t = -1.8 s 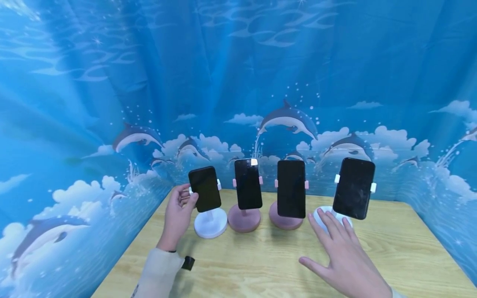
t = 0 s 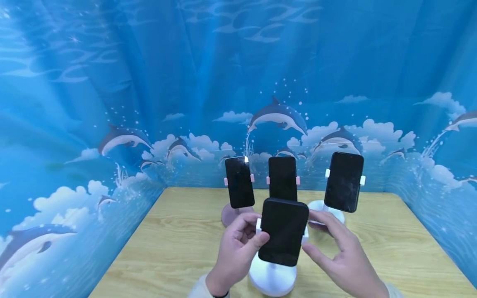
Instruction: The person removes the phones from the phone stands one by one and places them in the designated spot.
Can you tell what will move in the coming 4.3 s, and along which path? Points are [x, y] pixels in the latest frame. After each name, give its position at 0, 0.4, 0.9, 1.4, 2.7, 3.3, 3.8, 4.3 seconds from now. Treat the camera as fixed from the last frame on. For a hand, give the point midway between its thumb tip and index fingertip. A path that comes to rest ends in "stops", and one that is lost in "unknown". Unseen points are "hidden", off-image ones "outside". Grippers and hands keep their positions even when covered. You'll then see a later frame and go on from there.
black phone with dark edges: [282, 232] [290, 233] [286, 235] [281, 238] [282, 238] [282, 239] [277, 241] [276, 242]
left hand: [266, 225] [273, 228] [272, 232] [266, 234] [265, 236] [265, 238] stops
right hand: [302, 226] [305, 232] [299, 234] [297, 235] [299, 232] [297, 215] [267, 218] [264, 228]

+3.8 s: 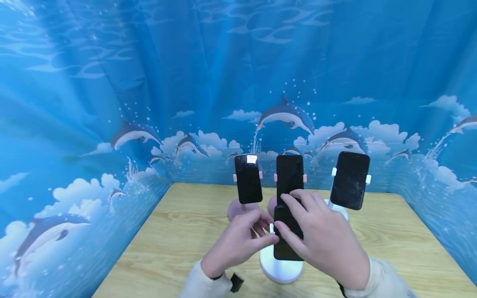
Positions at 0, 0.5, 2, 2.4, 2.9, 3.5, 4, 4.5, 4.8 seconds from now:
white phone stand: [282, 262] [279, 264] [281, 263] [280, 264] [277, 256] [275, 257] [273, 254] stops
black phone with dark edges: [287, 234] [283, 239] [287, 237] [292, 234] [290, 237] [285, 241] [277, 246] [305, 281] [327, 277]
left hand: [277, 232] [278, 233] [291, 227] [291, 231] [283, 239] [281, 237] [279, 233] [279, 236] [279, 237]
right hand: [279, 212] [275, 221] [276, 220] [277, 217] [279, 222] [276, 220] [279, 218] [304, 254] [319, 255]

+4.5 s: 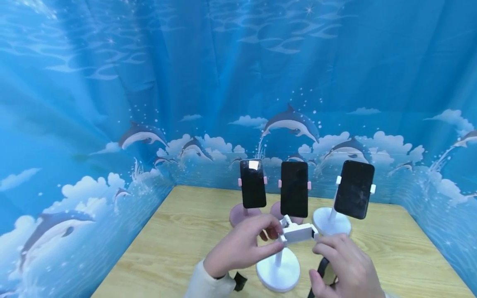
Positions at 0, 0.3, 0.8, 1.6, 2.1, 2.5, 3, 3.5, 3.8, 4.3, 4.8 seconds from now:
white phone stand: [279, 255] [279, 256] [279, 256] [280, 255] [280, 254] [281, 255] [283, 253] [285, 254] [283, 254] [283, 251] [243, 241]
black phone with dark edges: [322, 275] [335, 280] [352, 277] [352, 274] [351, 276] [349, 270] stops
left hand: [284, 241] [284, 241] [284, 243] [283, 240] [283, 240] [283, 240] [285, 239] [286, 237] [288, 237] [289, 232] [239, 203]
right hand: [310, 258] [323, 262] [333, 255] [327, 252] [328, 250] [330, 253] [322, 228] [319, 229] [317, 231] [315, 230] [313, 232]

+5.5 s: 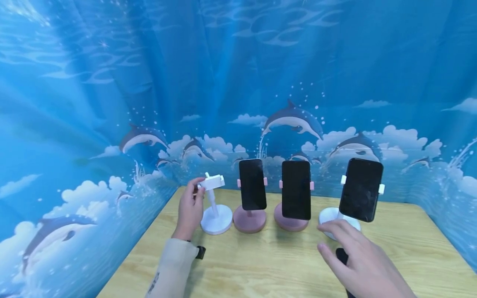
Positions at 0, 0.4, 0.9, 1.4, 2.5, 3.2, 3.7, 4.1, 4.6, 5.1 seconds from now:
pink phone stand: [250, 214] [250, 214] [250, 214] [250, 214] [250, 214] [254, 218] [247, 251] [282, 276] [279, 276] [277, 276]
black phone with light blue edges: [252, 185] [252, 185] [252, 185] [252, 185] [252, 185] [254, 187] [259, 211] [299, 249] [301, 258] [296, 257]
left hand: [204, 182] [210, 184] [258, 204] [255, 200] [239, 181] [239, 181] [247, 201] [287, 239] [281, 246] [279, 257]
right hand: [314, 237] [315, 236] [316, 234] [317, 234] [315, 236] [311, 241] [310, 242] [309, 241] [314, 242] [310, 250]

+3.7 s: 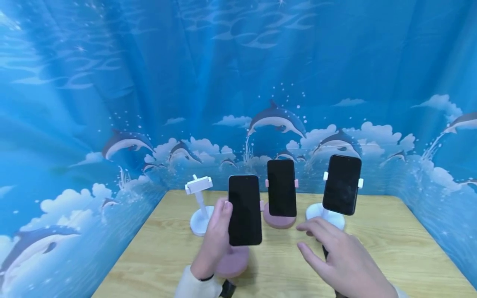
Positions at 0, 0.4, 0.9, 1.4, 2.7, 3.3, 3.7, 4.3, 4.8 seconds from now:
pink phone stand: [234, 251] [269, 273] [266, 273] [264, 273] [258, 274] stops
black phone with light blue edges: [244, 210] [284, 246] [286, 254] [281, 253] stops
left hand: [232, 202] [272, 237] [266, 243] [264, 254] [259, 256] [259, 246] stops
right hand: [294, 238] [293, 237] [298, 238] [294, 245] [293, 255] [296, 248] [295, 249] [296, 245] [295, 243]

